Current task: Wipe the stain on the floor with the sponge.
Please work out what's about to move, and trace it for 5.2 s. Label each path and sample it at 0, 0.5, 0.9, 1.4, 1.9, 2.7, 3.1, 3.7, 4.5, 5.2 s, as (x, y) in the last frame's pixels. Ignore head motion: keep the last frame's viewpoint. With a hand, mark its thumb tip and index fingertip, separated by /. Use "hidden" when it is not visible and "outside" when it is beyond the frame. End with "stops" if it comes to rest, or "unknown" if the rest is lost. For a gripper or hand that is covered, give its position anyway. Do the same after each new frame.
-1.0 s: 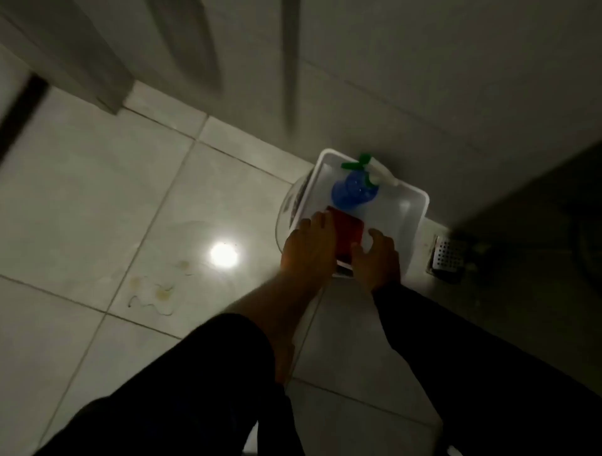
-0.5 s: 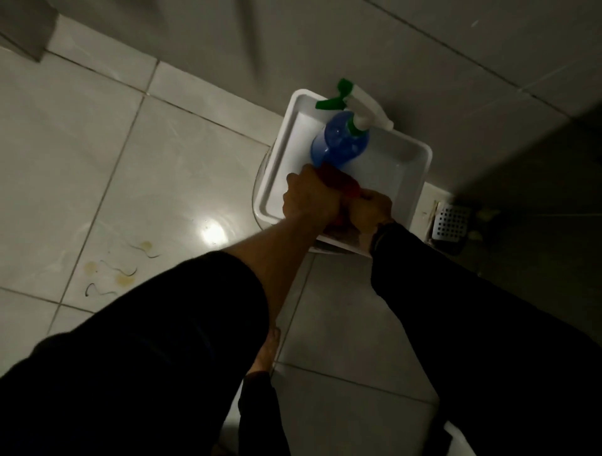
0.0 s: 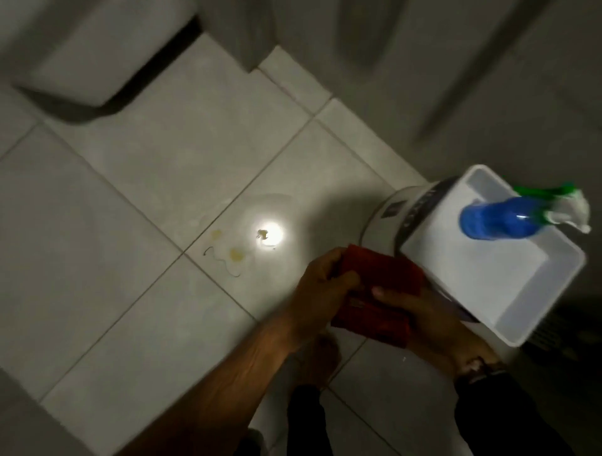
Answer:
red sponge cloth: (378, 294) (242, 224) (220, 223) (197, 246) (192, 262) (258, 210) (241, 200) (205, 241) (218, 222) (192, 236)
left hand: (354, 282)/(366, 262) (195, 285)/(172, 276) (189, 291)/(170, 278) stops
right hand: (366, 293)/(357, 265) (239, 226)/(240, 203) (215, 231)/(216, 205) (199, 257)/(192, 231) (195, 280)/(187, 255) (252, 218)/(259, 193) (232, 211)/(239, 184) (212, 261)/(208, 234) (215, 239)/(215, 212) (195, 246)/(190, 219)

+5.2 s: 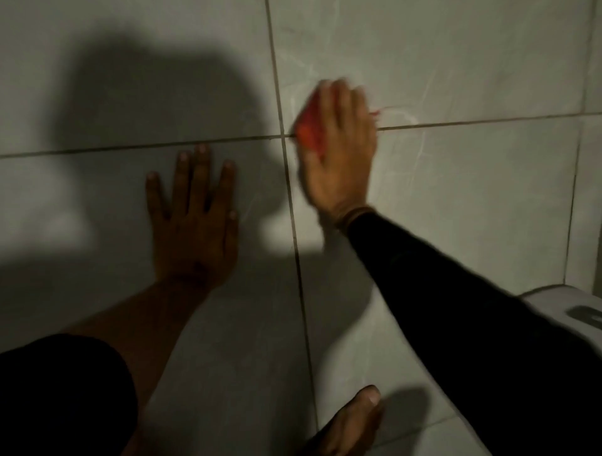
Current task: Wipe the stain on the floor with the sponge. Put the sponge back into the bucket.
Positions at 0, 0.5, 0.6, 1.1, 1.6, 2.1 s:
red sponge cloth: (325, 122) (424, 214) (414, 160) (347, 341) outside outside
left hand: (229, 211)/(219, 161) (229, 213)/(218, 162) (230, 213)/(221, 162) (271, 258)/(254, 221) outside outside
right hand: (307, 142)/(338, 91) (401, 212)/(438, 186) (392, 167)/(434, 138) (350, 334)/(349, 303) outside outside

